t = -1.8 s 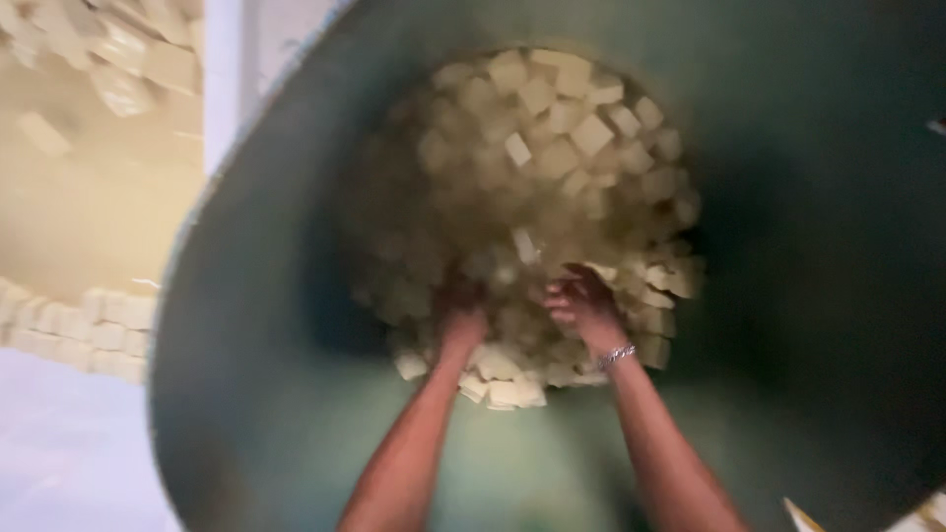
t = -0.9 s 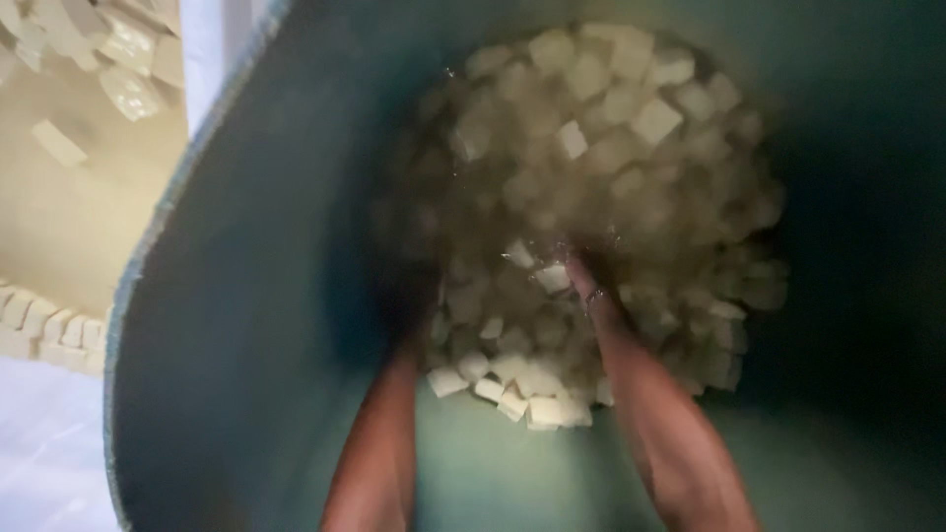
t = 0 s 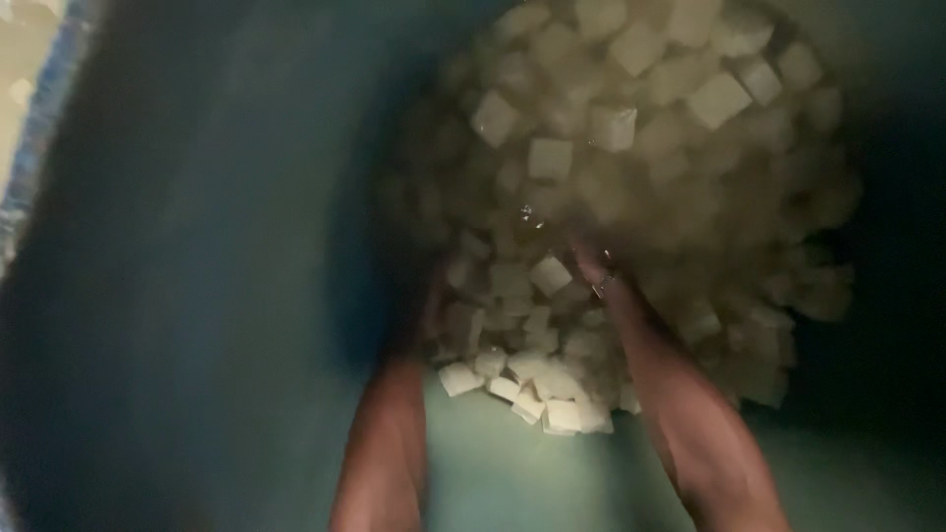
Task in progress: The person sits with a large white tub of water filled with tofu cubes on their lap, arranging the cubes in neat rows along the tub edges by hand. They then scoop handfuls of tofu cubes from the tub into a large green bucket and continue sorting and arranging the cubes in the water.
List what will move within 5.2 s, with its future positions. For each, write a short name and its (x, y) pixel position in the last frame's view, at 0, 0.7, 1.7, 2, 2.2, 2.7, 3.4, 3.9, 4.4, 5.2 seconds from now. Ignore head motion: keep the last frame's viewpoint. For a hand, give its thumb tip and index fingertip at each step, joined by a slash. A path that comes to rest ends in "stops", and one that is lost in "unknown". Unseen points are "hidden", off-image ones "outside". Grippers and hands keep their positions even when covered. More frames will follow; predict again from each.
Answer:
handful of tofu cubes: hidden (536, 285) (529, 275) (557, 277) (579, 313) (752, 518) (247, 99) outside hidden hidden
left hand: (457, 250)/(455, 246) (470, 242)/(477, 244) (479, 236)/(488, 240) (513, 222)/(520, 227) (547, 245)/(560, 254) (724, 456)/(717, 422) (155, 92)/(254, 55) (191, 180)/(281, 145) (517, 342)/(463, 321) (476, 274)/(449, 278)
right hand: (555, 212)/(553, 209) (550, 219)/(549, 218) (535, 202)/(538, 205) (559, 189)/(562, 195) (585, 201)/(576, 211) (725, 406)/(702, 373) (247, 2)/(321, 76) outside (657, 262)/(669, 236) (599, 245)/(615, 239)

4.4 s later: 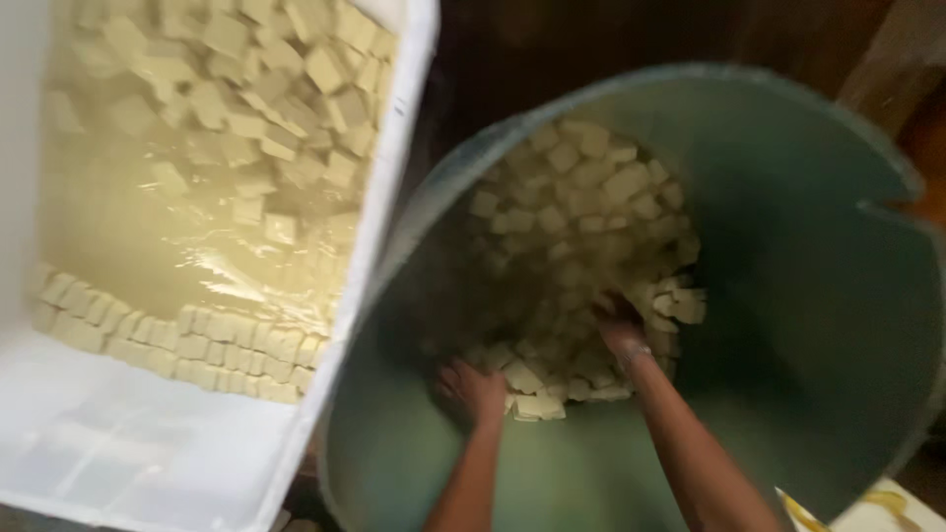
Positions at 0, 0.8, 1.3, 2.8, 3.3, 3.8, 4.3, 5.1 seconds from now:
handful of tofu cubes: hidden hidden hidden (503, 310) (501, 298) (519, 317) (597, 382) (303, 186)
left hand: (488, 359)/(445, 344) (454, 307)/(431, 312) (448, 307)/(437, 313) (446, 307)/(441, 300) (456, 283)/(454, 275) (490, 283)/(493, 275) (583, 380)/(567, 338) (238, 191)/(272, 182)
right hand: (588, 293)/(595, 275) (547, 283)/(559, 279) (533, 286)/(532, 281) (514, 261)/(517, 246) (506, 258)/(508, 244) (510, 296)/(508, 285) (609, 349)/(596, 332) (271, 129)/(296, 144)

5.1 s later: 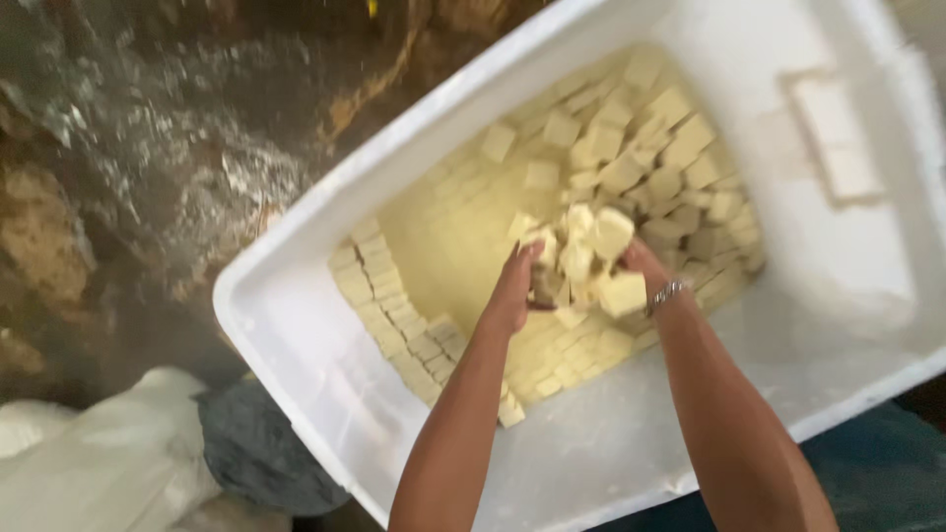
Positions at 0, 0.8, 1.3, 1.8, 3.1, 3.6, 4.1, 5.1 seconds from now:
handful of tofu cubes: hidden hidden hidden hidden (621, 393) (625, 397) (635, 436) (673, 378)
left hand: (540, 240)/(543, 234) (650, 501)/(643, 495) (595, 373)/(583, 338) (585, 353)/(575, 321) (589, 346)/(575, 322) (599, 352)/(584, 334) (634, 396)/(622, 393) (638, 365)/(654, 365)
right hand: (606, 218)/(586, 222) outside (717, 448)/(728, 442) (707, 429)/(716, 422) (706, 399)/(674, 386) (706, 389)/(674, 371) (689, 418)/(658, 403) (730, 361)/(694, 346)

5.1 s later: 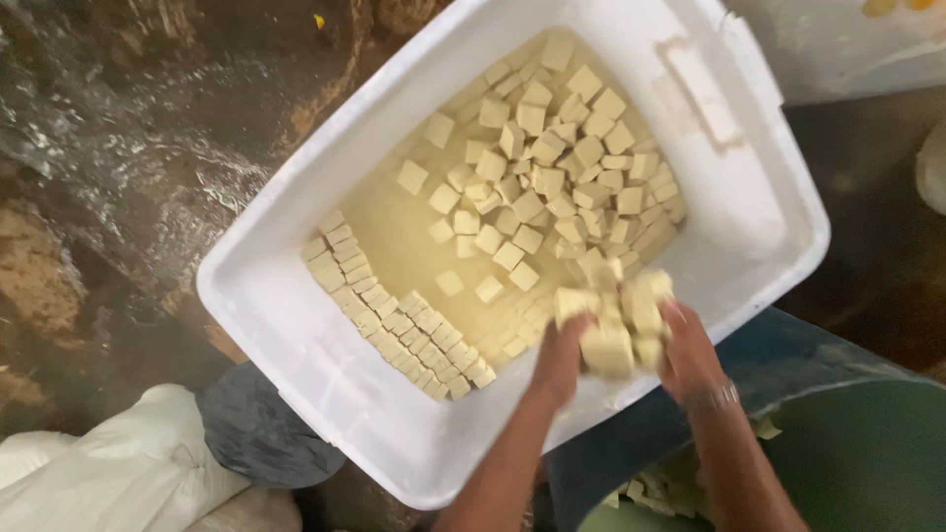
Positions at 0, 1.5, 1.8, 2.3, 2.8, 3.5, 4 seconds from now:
handful of tofu cubes: hidden hidden hidden (586, 422) (577, 416) (580, 410) (617, 461)
left hand: (583, 314)/(599, 313) (564, 370)/(544, 342) (556, 372)/(537, 349) (558, 367)/(548, 355) (553, 359)/(548, 353) (561, 355)/(561, 354) (609, 426)/(617, 437)
right hand: (662, 301)/(634, 294) (637, 400)/(645, 407) (614, 396)/(620, 392) (601, 398)/(601, 392) (589, 404)/(591, 395) (592, 389)/(592, 376) (633, 440)/(614, 426)

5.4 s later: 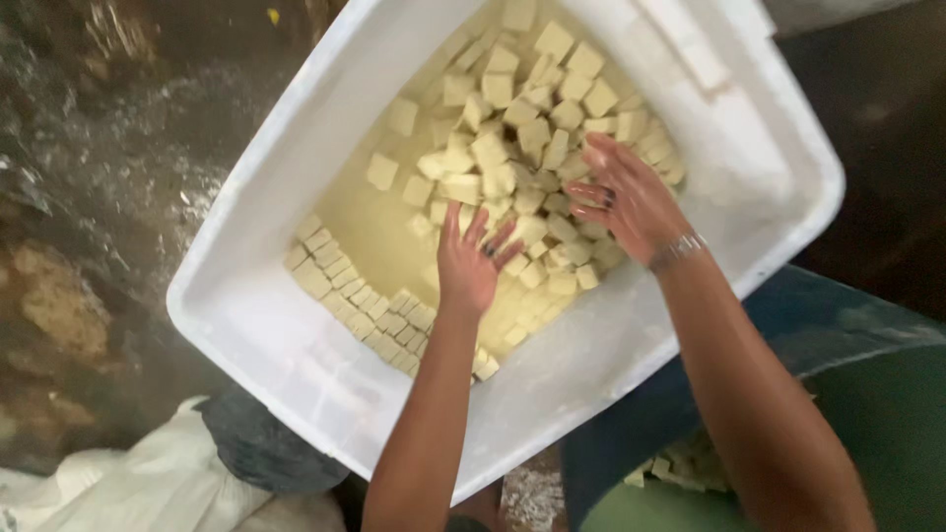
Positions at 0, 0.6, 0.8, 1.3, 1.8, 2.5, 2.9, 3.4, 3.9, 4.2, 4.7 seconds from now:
handful of tofu cubes: hidden hidden hidden hidden hidden (571, 377) (573, 382) (571, 388) (590, 401) (660, 485) (765, 491)
left hand: (451, 215)/(457, 199) (594, 394)/(583, 382) (566, 340)/(556, 325) (562, 319)/(553, 302) (563, 313)/(553, 295) (561, 323)/(556, 312) (556, 330)/(551, 319) (557, 344)/(553, 334) (594, 336)/(584, 321) (675, 459)/(670, 457) unknown
right hand: (606, 159)/(592, 140) (723, 398)/(712, 387) (680, 379)/(686, 371) (634, 362)/(641, 351) (628, 346)/(635, 335) (610, 344)/(619, 333) (603, 362)/(609, 333) (601, 361)/(611, 333) (600, 381)/(608, 348) (668, 469)/(680, 429) (805, 510)/(783, 433)

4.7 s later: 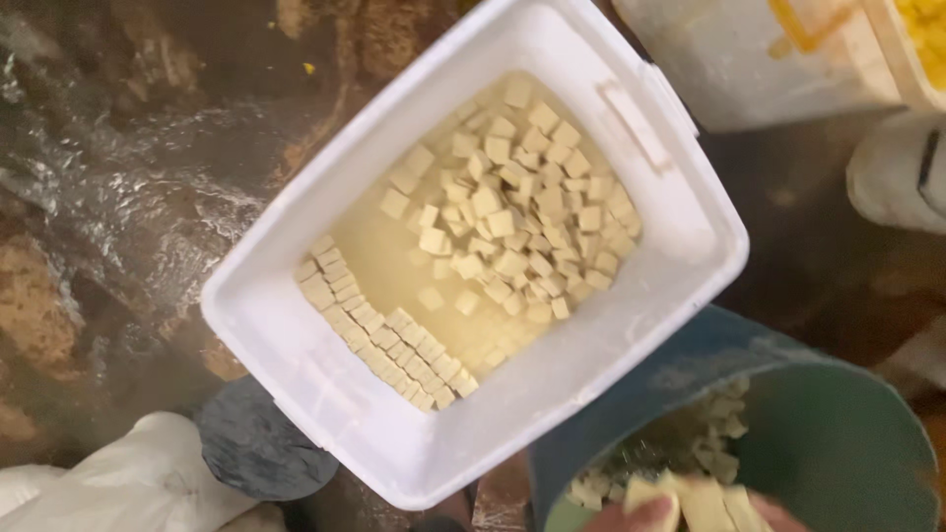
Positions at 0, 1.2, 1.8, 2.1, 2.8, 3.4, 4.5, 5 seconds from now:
large white plastic tub: (473, 251) (488, 251) (476, 266) (472, 268) (485, 268) (490, 282) stops
right hand: (726, 521)/(710, 454) (441, 446)/(447, 447) (431, 471)/(436, 475) (435, 469)/(440, 469) (468, 429)/(480, 426) (516, 379)/(524, 378) (474, 314)/(476, 295) (472, 311)/(482, 301)

